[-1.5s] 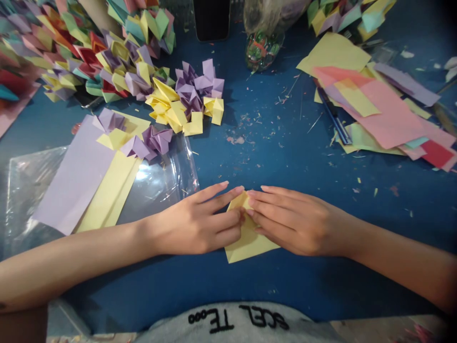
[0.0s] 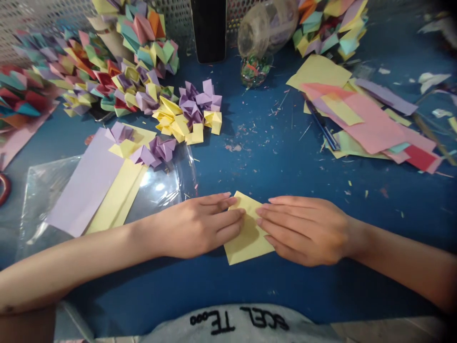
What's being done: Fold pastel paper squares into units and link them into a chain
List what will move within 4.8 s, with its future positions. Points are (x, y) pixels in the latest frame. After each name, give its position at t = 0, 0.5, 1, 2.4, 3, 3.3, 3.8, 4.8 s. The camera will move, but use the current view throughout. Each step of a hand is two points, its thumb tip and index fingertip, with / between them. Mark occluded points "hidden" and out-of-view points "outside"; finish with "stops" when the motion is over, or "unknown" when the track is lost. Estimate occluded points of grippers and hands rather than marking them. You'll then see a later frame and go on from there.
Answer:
left hand: (228, 229)/(239, 223) (224, 219)/(239, 220) (219, 224)/(242, 223) (217, 228)/(246, 227) (217, 227)/(251, 228) stops
right hand: (271, 237)/(260, 227) (277, 216)/(261, 211) (290, 242)/(269, 229) (259, 226)/(262, 224) (260, 222)/(267, 221) (261, 223)/(264, 220) (293, 240)/(288, 244) (277, 288)/(271, 278)

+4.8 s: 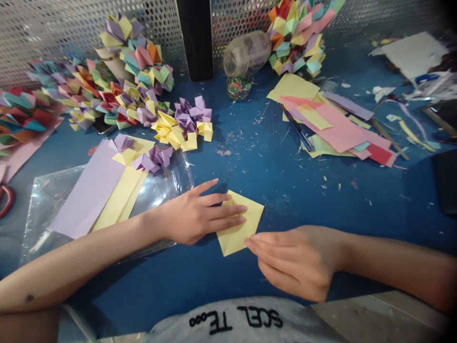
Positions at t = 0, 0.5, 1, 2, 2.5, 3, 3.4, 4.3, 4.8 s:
yellow origami paper square: (239, 222) (240, 209) (239, 199) (239, 197) (241, 196) (243, 196) (245, 172) (238, 184) (239, 184)
left hand: (213, 224)/(244, 221) (218, 213)/(233, 200) (212, 220)/(226, 218) (216, 224)/(231, 220) (219, 227)/(242, 218) (216, 224)/(230, 217) (218, 210)/(237, 188) (218, 220)/(241, 210) (219, 219)/(241, 210)
right hand: (266, 270)/(262, 264) (268, 251)/(254, 239) (255, 216)/(253, 215) (252, 206)/(258, 199) (246, 210)/(258, 195) (266, 211)/(247, 189) (267, 192)/(261, 190) (253, 202)/(252, 203) (252, 202)/(253, 202)

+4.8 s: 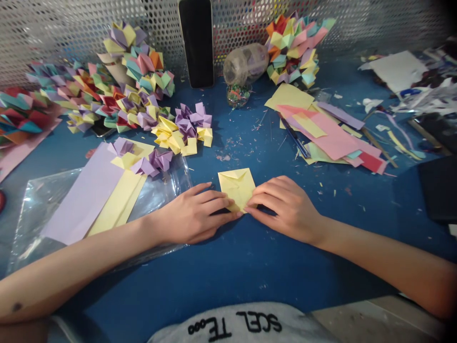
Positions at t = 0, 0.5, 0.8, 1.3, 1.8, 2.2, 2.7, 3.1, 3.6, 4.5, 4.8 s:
yellow origami paper square: (238, 190) (238, 190) (239, 190) (238, 190) (244, 200) (242, 199) (232, 196) (240, 193) (238, 191) stops
left hand: (218, 224)/(240, 215) (218, 224)/(239, 215) (219, 225)/(238, 214) (219, 224)/(238, 212) (218, 222)/(231, 212) (215, 213)/(227, 205) (216, 220)/(224, 219) (223, 233)/(242, 217) (217, 219)/(233, 210) (219, 223)/(239, 210) (220, 222)/(239, 210)
right hand: (251, 207)/(252, 207) (251, 208)/(252, 207) (254, 225)/(251, 216) (249, 218)/(250, 209) (260, 209)/(260, 211) (258, 208)/(260, 208) (259, 204)/(250, 205) (257, 209)/(247, 201) (254, 214)/(247, 207) (250, 210)/(252, 209) (251, 211)/(248, 207)

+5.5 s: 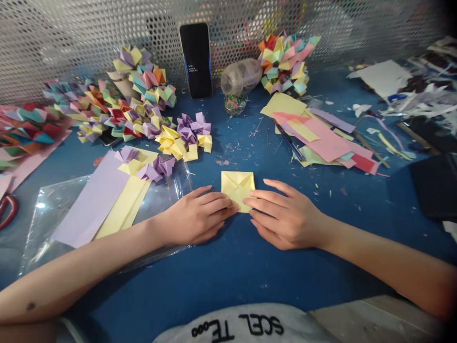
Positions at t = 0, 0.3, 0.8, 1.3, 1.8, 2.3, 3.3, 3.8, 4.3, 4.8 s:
left hand: (221, 224)/(238, 211) (221, 222)/(238, 209) (217, 218)/(231, 206) (219, 220)/(236, 208) (218, 223)/(240, 211) (218, 224)/(239, 212) (220, 223)/(241, 211) (218, 212)/(226, 188) (218, 216)/(233, 204) (218, 221)/(236, 213)
right hand: (255, 221)/(251, 218) (249, 216)/(247, 210) (254, 204)/(253, 204) (255, 197)/(249, 191) (265, 197)/(251, 195) (255, 197)/(248, 193) (261, 190)/(245, 174) (257, 208)/(249, 207) (255, 210)/(247, 205) (252, 204)/(253, 205)

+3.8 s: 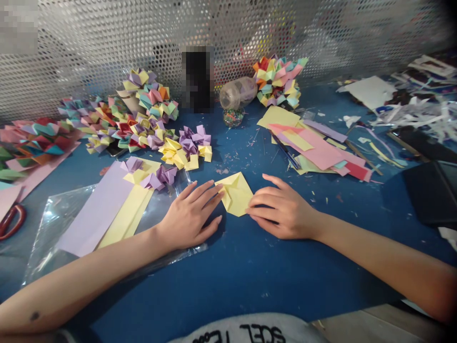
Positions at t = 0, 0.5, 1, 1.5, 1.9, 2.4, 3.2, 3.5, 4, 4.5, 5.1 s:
yellow origami paper square: (235, 193) (236, 193) (235, 197) (235, 196) (235, 197) (240, 192) (234, 203) (233, 202) (233, 202) (233, 201) (237, 205)
left hand: (218, 219)/(226, 196) (218, 224)/(233, 211) (218, 228)/(235, 221) (218, 228)/(235, 219) (217, 230)/(239, 221) (222, 225)/(230, 199) (221, 228)/(228, 218) (220, 230)/(238, 220) (220, 232)/(241, 222) (221, 233)/(238, 224) (220, 238)/(233, 223)
right hand: (256, 215)/(248, 214) (253, 217)/(246, 212) (251, 211)/(251, 212) (247, 206)/(249, 203) (255, 204)/(235, 189) (260, 199)/(252, 200) (246, 224)/(246, 217) (245, 220)/(250, 218) (245, 219)/(252, 216) (245, 219)/(250, 216) (250, 220)/(249, 221)

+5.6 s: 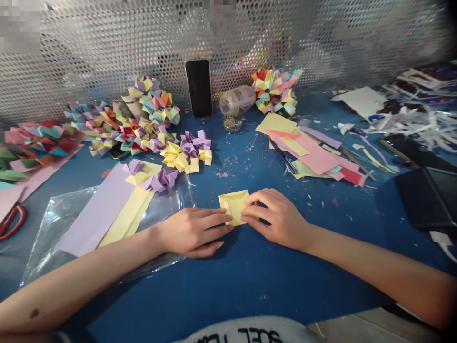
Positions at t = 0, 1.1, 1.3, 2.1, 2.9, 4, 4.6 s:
right hand: (246, 216)/(244, 216) (258, 253)/(244, 246) (259, 254)/(246, 245) (258, 249)/(245, 239) (259, 255)/(253, 248) (244, 218)/(249, 217) (250, 216)/(237, 202)

